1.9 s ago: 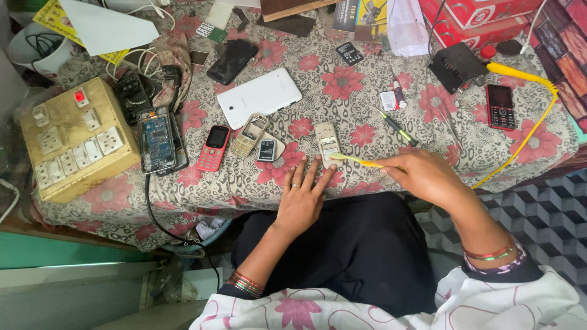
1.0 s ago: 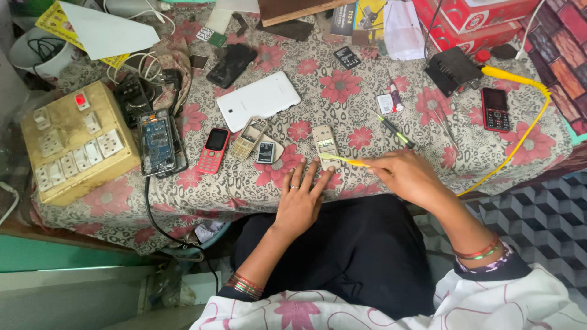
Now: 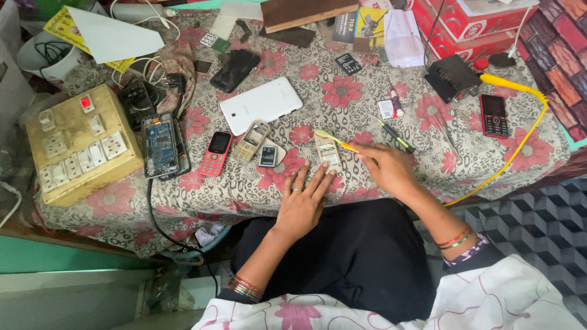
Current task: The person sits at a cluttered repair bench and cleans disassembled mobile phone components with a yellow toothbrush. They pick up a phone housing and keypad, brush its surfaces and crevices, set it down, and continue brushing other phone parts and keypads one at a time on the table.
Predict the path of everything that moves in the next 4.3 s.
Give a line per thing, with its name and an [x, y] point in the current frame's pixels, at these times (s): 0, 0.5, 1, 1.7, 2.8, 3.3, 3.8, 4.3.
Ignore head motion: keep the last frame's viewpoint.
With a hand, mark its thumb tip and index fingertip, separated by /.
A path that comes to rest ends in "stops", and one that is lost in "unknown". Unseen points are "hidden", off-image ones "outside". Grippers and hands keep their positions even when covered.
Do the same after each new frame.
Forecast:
yellow toothbrush: [348, 147] [359, 145] [360, 144] [357, 146] [377, 166] [383, 139] [383, 134] [388, 142]
black phone battery: [268, 156] [268, 156] [268, 156] [268, 156] [268, 156] [268, 156] [274, 160] [286, 161]
left hand: [321, 202]/[332, 171] [321, 201]/[332, 171] [321, 201]/[332, 171] [321, 202]/[332, 171] [324, 204]/[328, 169] [316, 191]/[294, 158] [290, 180]/[283, 166] [295, 192]/[295, 174]
right hand: [363, 158]/[353, 144] [374, 154]/[364, 142] [377, 153]/[367, 142] [374, 155]/[365, 143] [393, 170]/[383, 159] [392, 160]/[388, 142] [390, 165]/[389, 143] [361, 190]/[351, 177]

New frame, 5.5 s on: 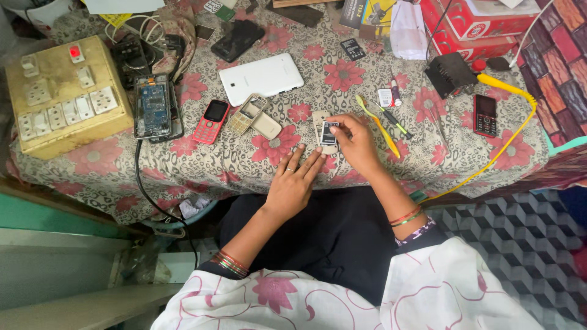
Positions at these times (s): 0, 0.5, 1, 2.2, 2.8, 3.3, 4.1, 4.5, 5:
yellow toothbrush: [380, 126] [380, 126] [380, 126] [389, 129] [333, 233] [359, 197] [345, 220] [342, 225] [341, 228]
phone front housing frame: [248, 114] [248, 114] [249, 114] [292, 164] [293, 199] [299, 201] [297, 202] [282, 197] [291, 206]
rubber phone keypad: [240, 122] [240, 122] [241, 122] [287, 178] [287, 215] [291, 216] [289, 217] [276, 212] [281, 219]
beige phone back cover: [266, 125] [266, 125] [260, 128] [253, 128] stops
left hand: [308, 180]/[322, 155] [310, 184]/[320, 155] [268, 148]/[248, 131] [284, 186]/[286, 169] [285, 233]/[288, 209] [287, 233]/[293, 212] [277, 238]/[294, 211] [274, 228]/[278, 200] [285, 233]/[288, 211]
right hand: [332, 130]/[328, 123] [331, 158]/[324, 143] [331, 162]/[324, 146] [404, 152]/[404, 144] [367, 247]/[360, 237] [384, 221]/[380, 212] [370, 233]/[364, 224] stops

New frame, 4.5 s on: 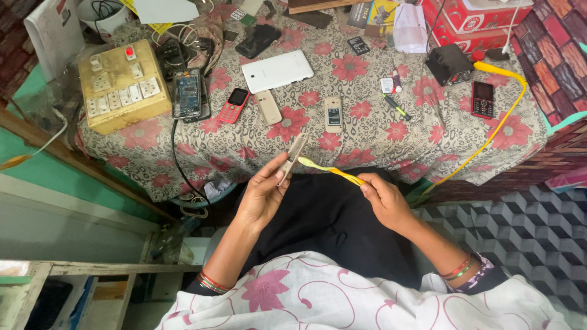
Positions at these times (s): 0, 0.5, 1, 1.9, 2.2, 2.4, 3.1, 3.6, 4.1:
yellow toothbrush: [339, 172] [337, 174] [337, 171] [364, 127] [380, 100] [375, 104] stops
phone front housing frame: [292, 159] [299, 167] [301, 166] [300, 163] [304, 164] [309, 167] [323, 177] [314, 184] [322, 173]
rubber phone keypad: [286, 171] [291, 177] [293, 176] [292, 174] [294, 175] [299, 177] [309, 185] [298, 184] [304, 180]
left hand: [282, 173]/[287, 153] [292, 179]/[295, 163] [294, 180]/[298, 165] [287, 173]/[293, 163] [291, 173]/[295, 167] [296, 175]/[299, 170] [304, 181]/[312, 176] [306, 191]/[301, 179] [303, 184]/[298, 183]
right hand: [364, 186]/[361, 179] [365, 185]/[361, 177] [364, 184]/[361, 176] [387, 148]/[385, 142] [387, 114]/[401, 97] [354, 146]/[355, 131] [334, 169]/[327, 165] [325, 183]/[321, 174] [334, 171]/[330, 161]

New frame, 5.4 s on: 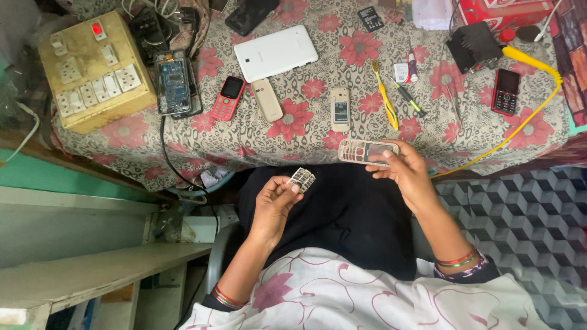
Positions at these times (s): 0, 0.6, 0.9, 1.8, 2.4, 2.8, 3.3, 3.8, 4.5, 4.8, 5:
yellow toothbrush: [385, 96] [385, 96] [385, 96] [385, 96] [385, 96] [381, 93] [360, 133] [355, 126] [349, 125] [353, 132] [358, 123]
beige phone body: [340, 109] [340, 109] [340, 109] [335, 92] [307, 81] stops
black phone battery: [340, 112] [340, 112] [340, 112] [334, 95] [304, 82] stops
phone front housing frame: [369, 152] [378, 84] [367, 85] stops
rubber phone keypad: [302, 180] [308, 153] [313, 144] [308, 106] [312, 109] [335, 104] stops
left hand: [295, 187]/[292, 182] [301, 162]/[299, 155] [306, 153]/[305, 144] [308, 123]/[295, 103] [310, 124]/[301, 107] [331, 116]/[328, 95] [334, 112]/[329, 93] stops
right hand: [387, 153]/[381, 144] [374, 98]/[395, 75] [343, 125]/[361, 88] [334, 109]/[342, 90] [338, 109]/[334, 101] [387, 101]/[392, 81] [376, 132]/[367, 115] [374, 127]/[361, 110] [367, 123]/[356, 107] [370, 131]/[358, 114] [374, 122]/[363, 106]

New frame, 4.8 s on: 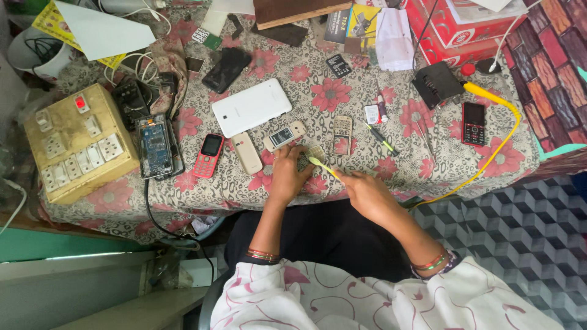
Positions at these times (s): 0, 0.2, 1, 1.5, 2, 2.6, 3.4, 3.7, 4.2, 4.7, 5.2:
yellow toothbrush: [336, 175] [340, 166] [337, 166] [333, 168] [335, 169] [337, 169] [333, 168] [346, 162] [353, 161] [338, 176] [324, 171]
left hand: [312, 167]/[304, 149] [312, 166]/[304, 148] [313, 165]/[305, 149] [312, 166]/[305, 148] [312, 166]/[305, 149] [311, 167]/[304, 149] [311, 166]/[303, 150] [310, 164]/[303, 147] [294, 151]/[291, 154] [310, 171]/[302, 150] [309, 171]/[296, 153]
right hand: [347, 184]/[334, 169] [350, 175]/[337, 161] [348, 178]/[335, 162] [346, 177]/[332, 163] [348, 178]/[334, 165] [348, 175]/[335, 164] [345, 176]/[331, 163] [356, 172]/[343, 158] [364, 174]/[352, 157] [347, 183]/[332, 167] [335, 183]/[326, 168]

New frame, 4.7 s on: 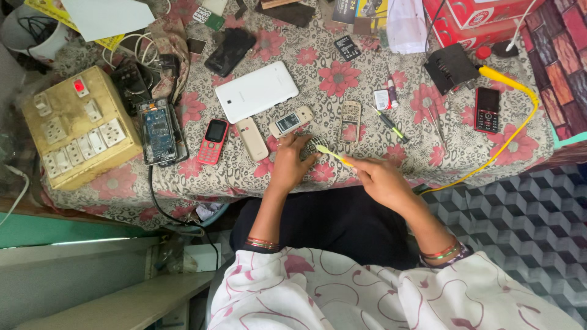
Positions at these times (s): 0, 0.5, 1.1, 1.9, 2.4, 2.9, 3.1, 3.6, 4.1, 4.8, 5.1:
yellow toothbrush: [347, 162] [333, 158] [325, 159] [335, 167] [327, 158] [332, 159] [327, 157] [320, 174] [323, 173] [335, 173] [330, 168]
left hand: [319, 157]/[310, 135] [317, 157]/[304, 138] [314, 158]/[303, 143] [313, 158]/[301, 143] [313, 157]/[302, 143] [312, 158]/[302, 144] [313, 159]/[300, 145] [311, 160]/[300, 143] [310, 159]/[301, 143] [312, 161]/[301, 145] [307, 160]/[301, 145]
right hand: [357, 170]/[342, 153] [344, 169]/[335, 155] [332, 170]/[327, 156] [343, 179]/[337, 165] [335, 168]/[330, 156] [338, 168]/[333, 156] [334, 168]/[329, 154] [334, 182]/[323, 166] [339, 179]/[327, 164] [346, 182]/[337, 172] [342, 178]/[331, 165]

